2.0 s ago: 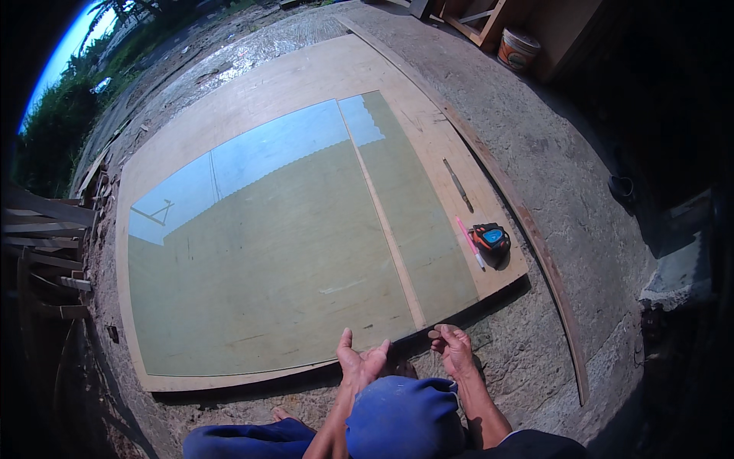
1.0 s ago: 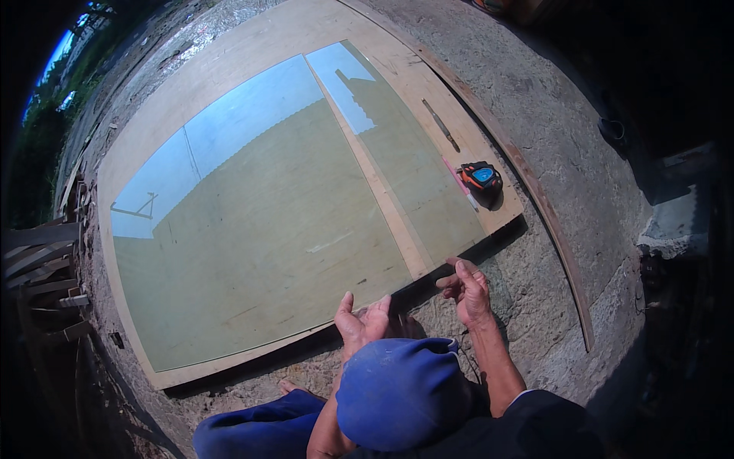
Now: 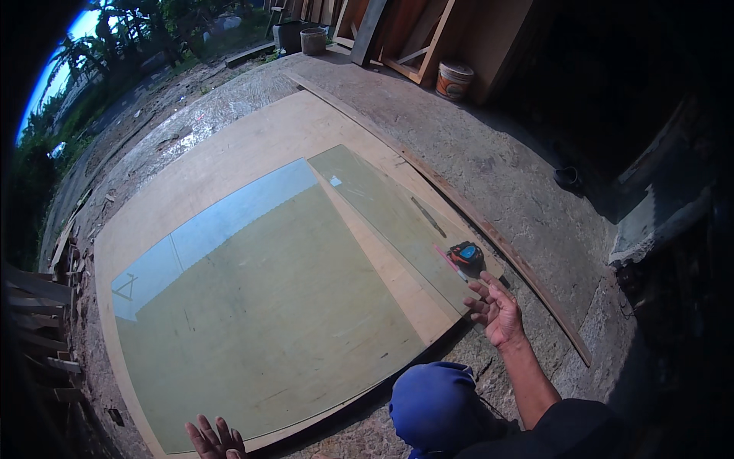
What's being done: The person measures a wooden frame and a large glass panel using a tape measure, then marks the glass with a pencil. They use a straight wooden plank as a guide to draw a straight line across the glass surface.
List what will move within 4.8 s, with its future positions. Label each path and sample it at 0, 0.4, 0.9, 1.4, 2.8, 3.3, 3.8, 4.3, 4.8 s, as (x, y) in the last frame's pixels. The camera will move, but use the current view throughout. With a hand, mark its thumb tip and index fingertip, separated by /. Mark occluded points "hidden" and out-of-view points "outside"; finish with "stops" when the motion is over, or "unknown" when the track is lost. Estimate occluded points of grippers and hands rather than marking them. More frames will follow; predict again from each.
narrow clear glass strip: (396, 216) (402, 184) (397, 72) outside (688, 112) (619, 57) (562, 41) (527, 43) (514, 34)
left hand: (232, 448)/(202, 423) (264, 423)/(245, 408) outside outside (527, 314)/(524, 318) (490, 137)/(492, 142) (464, 91)/(463, 98) (454, 95)/(452, 102) (438, 102)/(432, 108)
right hand: (494, 287)/(485, 273) (540, 231)/(524, 225) (483, 40)/(478, 58) outside/(541, 6) unknown

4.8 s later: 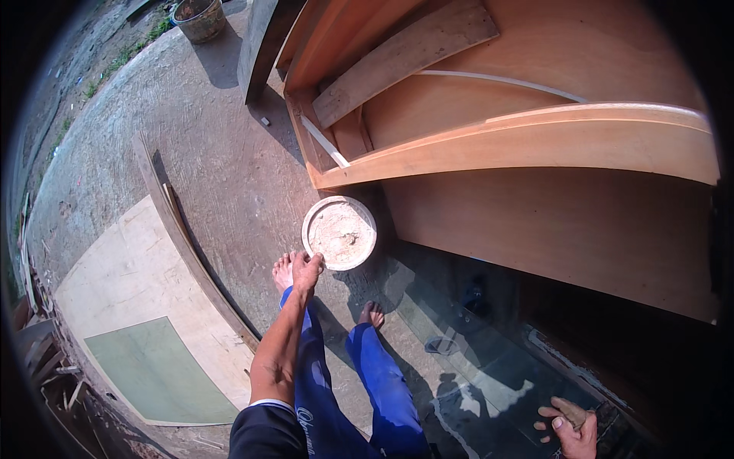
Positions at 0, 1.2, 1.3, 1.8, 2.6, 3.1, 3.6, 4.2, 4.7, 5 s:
narrow clear glass strip: (470, 344) (484, 272) (494, 260) (502, 237) (500, 216) (499, 214) (505, 202) (508, 202) (508, 200) (490, 198)
white and orange lidded bucket: (339, 233) (263, 138) stops
left hand: (316, 257)/(308, 256) (268, 294)/(254, 297) (265, 348)/(255, 346) (307, 418)/(302, 413) (305, 420)/(298, 412) (301, 420)/(295, 411) (298, 412)/(292, 402) (295, 405)/(289, 395) (306, 414)/(299, 404) (334, 422)/(325, 414)
right hand: (557, 416)/(553, 401) (590, 330)/(580, 306) (587, 304)/(577, 283) (587, 250)/(572, 228) (567, 226)/(553, 207) (567, 221)/(553, 204) (573, 197)/(570, 190) (585, 197)/(584, 190) (592, 191)/(588, 188) (588, 171)/(587, 162)

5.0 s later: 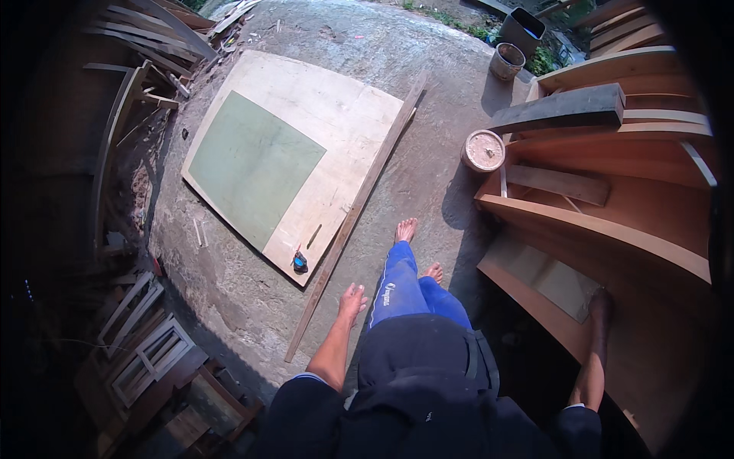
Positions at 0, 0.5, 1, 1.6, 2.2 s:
narrow clear glass strip: (544, 274) (532, 296) stops
left hand: (362, 287)/(352, 284) (378, 326)/(370, 324) (333, 364)/(334, 359) (289, 380)/(292, 382) (232, 375)/(239, 375)
right hand: (596, 297)/(599, 295) (517, 294)/(520, 281) (414, 327)/(420, 316) (338, 335)/(342, 334) (240, 309)/(245, 306)

